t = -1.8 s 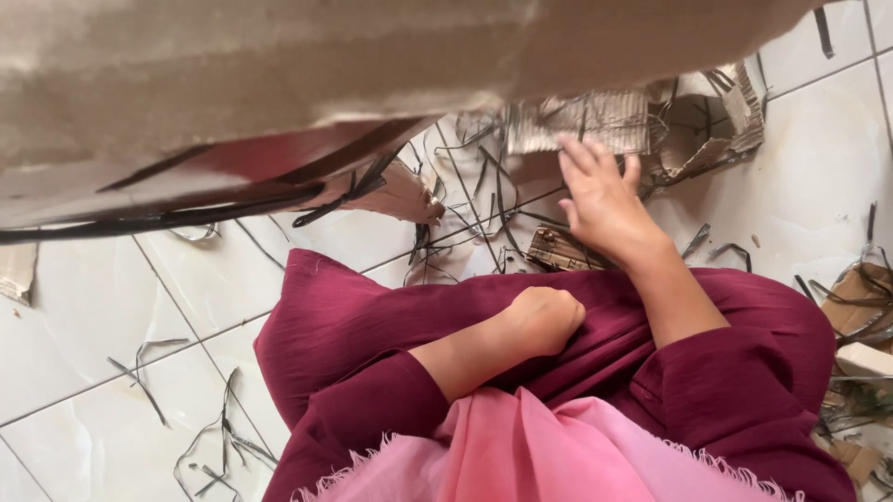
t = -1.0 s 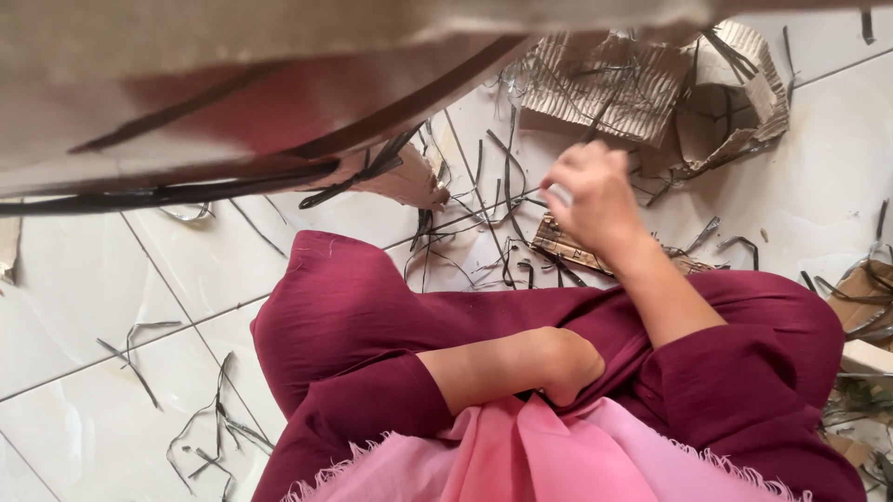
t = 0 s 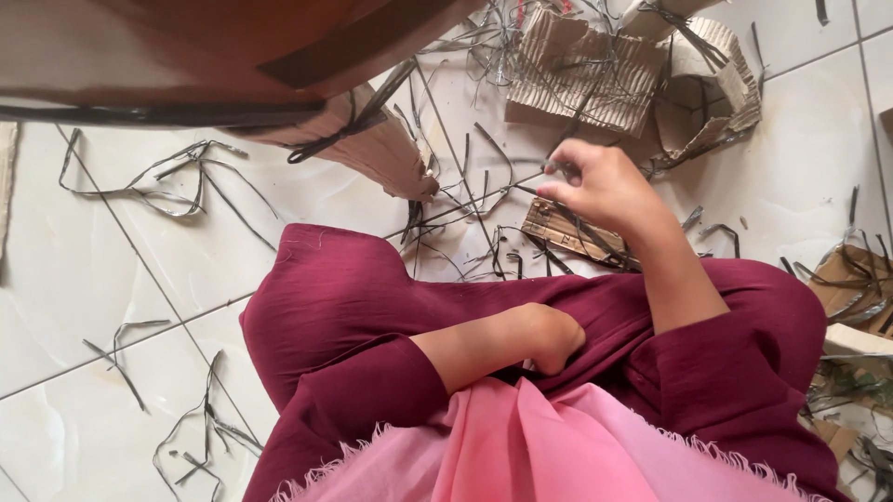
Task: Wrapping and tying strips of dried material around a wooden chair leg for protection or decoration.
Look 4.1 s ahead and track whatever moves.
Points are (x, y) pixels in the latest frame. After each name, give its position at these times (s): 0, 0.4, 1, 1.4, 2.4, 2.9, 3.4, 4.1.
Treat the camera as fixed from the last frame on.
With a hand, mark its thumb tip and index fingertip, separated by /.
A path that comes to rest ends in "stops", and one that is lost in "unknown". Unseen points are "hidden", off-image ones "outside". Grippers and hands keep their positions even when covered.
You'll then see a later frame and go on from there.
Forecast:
dark tying strip: (502, 191) (497, 197) (569, 138) (450, 71) (434, 153) (412, 169) (406, 153) (425, 157)
left hand: (544, 359)/(543, 372) (532, 355)/(536, 351) (374, 179)/(380, 201) (397, 81)/(407, 45) (424, 157)/(428, 148) (431, 147)/(442, 163) (408, 143)/(408, 152) (396, 136)/(385, 130)
right hand: (546, 193)/(552, 178) (537, 195)/(539, 192) (587, 113)/(576, 112) (518, 66)/(524, 73) (448, 173)/(460, 179) (442, 166)/(430, 156) (447, 151)/(430, 151) (490, 164)/(470, 170)

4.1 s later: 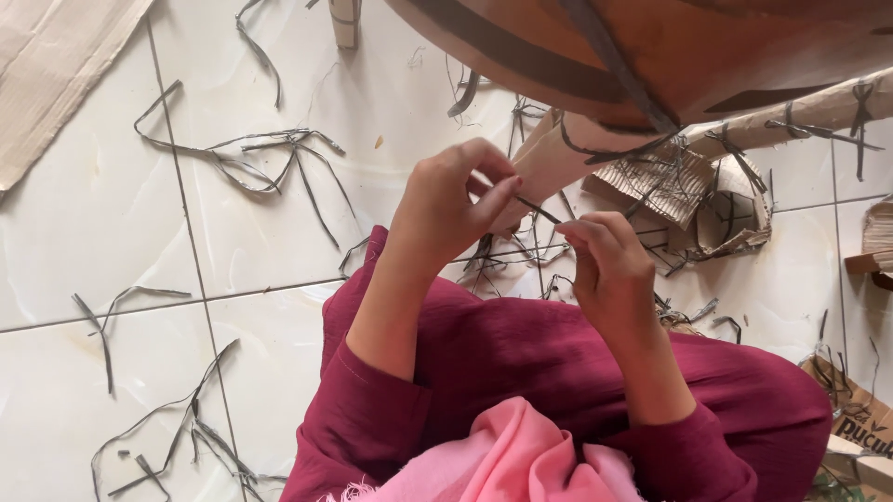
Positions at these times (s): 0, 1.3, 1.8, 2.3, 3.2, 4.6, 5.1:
dark tying strip: (536, 208) (629, 229) (599, 182) (585, 193) (504, 170) (567, 207) (569, 201)
left hand: (513, 183)/(504, 175) (475, 176)/(485, 166) (510, 164)/(547, 120) (517, 157)/(543, 110) (492, 191)/(495, 186) (563, 214)/(578, 216) (565, 219)/(568, 229)
right hand: (575, 229)/(558, 229) (662, 256)/(647, 232) (632, 194)/(622, 172) (619, 186)/(605, 164) (601, 194)/(600, 169) (581, 207)/(586, 205) (580, 215)/(566, 202)

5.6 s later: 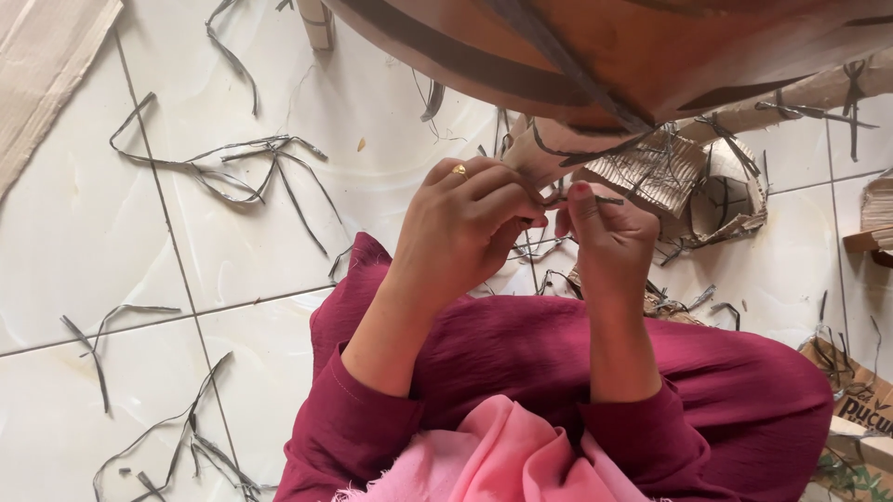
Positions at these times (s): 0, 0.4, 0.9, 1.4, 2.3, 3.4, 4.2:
dark tying strip: (554, 199) (553, 182) (570, 179) (573, 183) (571, 187) (564, 172) (555, 177)
left hand: (541, 206)/(534, 217) (534, 194)/(531, 208) (573, 204)/(572, 210) (564, 200)/(572, 187) (554, 185)/(562, 171) (556, 183)/(556, 175) (539, 177)/(553, 185)
right hand: (580, 179)/(553, 223) (598, 145)/(579, 160) (598, 194)/(602, 188) (569, 197)/(572, 199) (541, 216)/(551, 226) (573, 178)/(572, 187) (565, 175)/(559, 182)

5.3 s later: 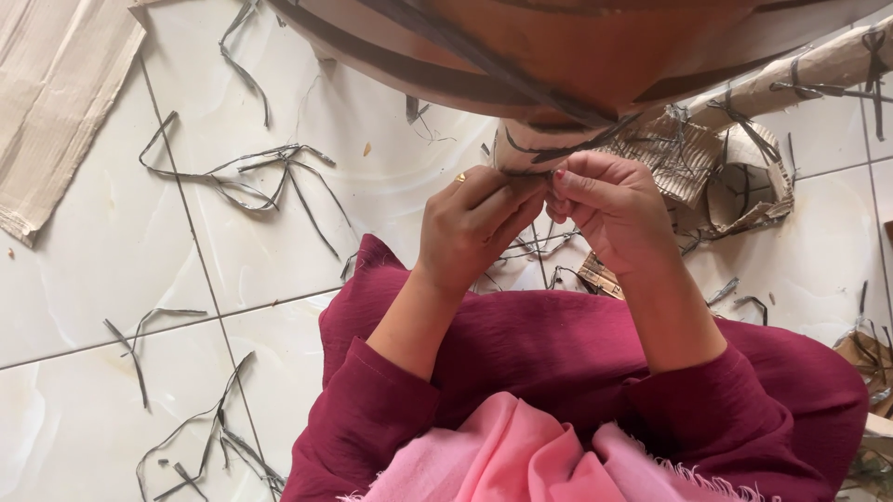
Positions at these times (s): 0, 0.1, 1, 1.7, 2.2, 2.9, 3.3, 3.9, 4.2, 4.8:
long curled corrugated cardboard strip: (751, 179) (751, 179) (751, 179) (751, 179) (751, 179) (751, 179) (730, 198) (738, 207) (711, 206) (646, 204)
dark tying strip: (537, 173) (537, 173) (540, 179) (535, 191) stops
left hand: (536, 184)/(538, 186) (536, 186)/(538, 190) (521, 196)/(526, 199) (555, 266)/(554, 263) (655, 381)/(672, 362) (648, 389)/(674, 364) (582, 291)/(591, 280) (580, 289)/(586, 279) (583, 289)/(588, 280) (595, 276)/(581, 225)
right hand: (566, 176)/(555, 181) (567, 174)/(556, 179) (551, 183)/(578, 173) (598, 273)/(601, 250) (600, 348)/(603, 330) (631, 299)/(628, 290) (707, 218)/(739, 201) (729, 225)/(732, 213) (711, 224)/(726, 203) (610, 240)/(618, 243)

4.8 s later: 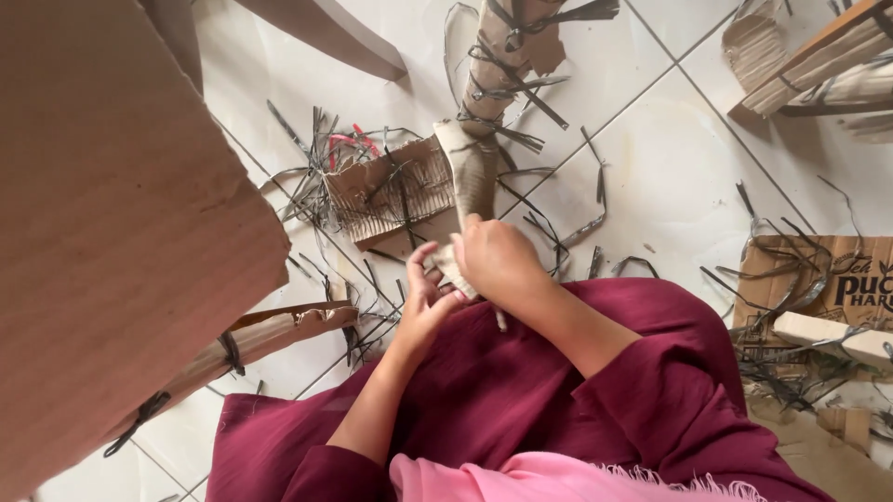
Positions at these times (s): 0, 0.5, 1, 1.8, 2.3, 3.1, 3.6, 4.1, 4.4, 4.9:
long curled corrugated cardboard strip: (469, 202) (433, 211) (446, 210) (434, 209) (439, 219) (454, 257) stops
dark tying strips: (547, 230) (509, 182) (508, 186) (551, 175) (487, 269) (529, 292) (565, 322) (543, 390) (484, 382) (402, 248)
left hand: (463, 293)/(433, 245) (401, 261)/(378, 241) (395, 249)/(388, 280) (387, 245)/(382, 237) (389, 245)/(385, 243) (510, 322)/(515, 298) (475, 348)/(487, 337) (498, 463)/(501, 447) (380, 422)/(397, 398) (352, 332)/(361, 322)
right hand: (467, 246)/(479, 242) (523, 188)/(529, 184) (519, 194)/(519, 187) (547, 205)/(549, 202) (497, 284)/(499, 266) (527, 264)/(514, 256) (563, 306)/(560, 306) (534, 345)/(518, 353) (483, 368)/(482, 369) (404, 251)/(422, 245)

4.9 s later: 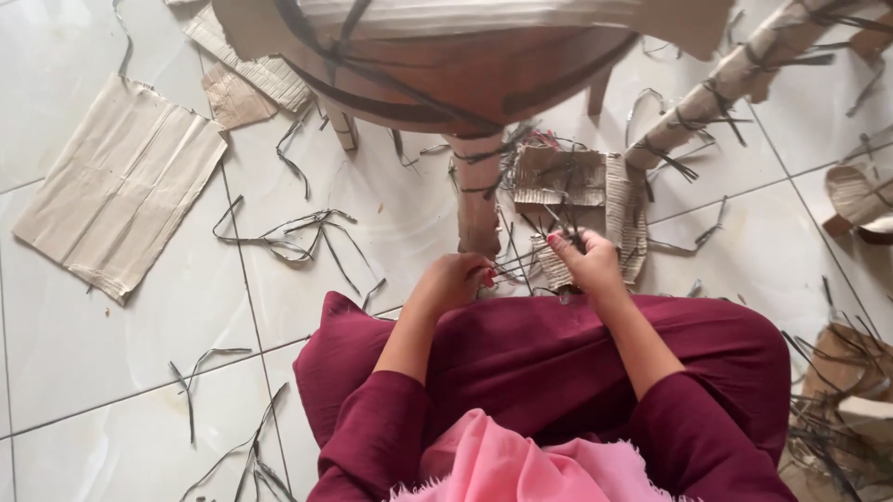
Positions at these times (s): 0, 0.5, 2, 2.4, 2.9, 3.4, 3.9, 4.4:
dark tying strips: (558, 233) (555, 208) (518, 217) (496, 223) (517, 235) (502, 239) (499, 251) (490, 246)
left hand: (486, 275)/(491, 275) (455, 255)/(463, 245) (456, 194)/(472, 189) (472, 238)/(473, 240) (494, 256)/(492, 249) (500, 249)/(498, 246) (497, 256)/(503, 256) (487, 242)/(483, 253)
right hand: (554, 238)/(561, 244) (580, 225)/(573, 215) (530, 206)/(526, 196) (518, 229)/(518, 226) (539, 232)/(535, 232) (508, 256)/(504, 256) (494, 261)/(491, 256) (499, 250)/(493, 255)

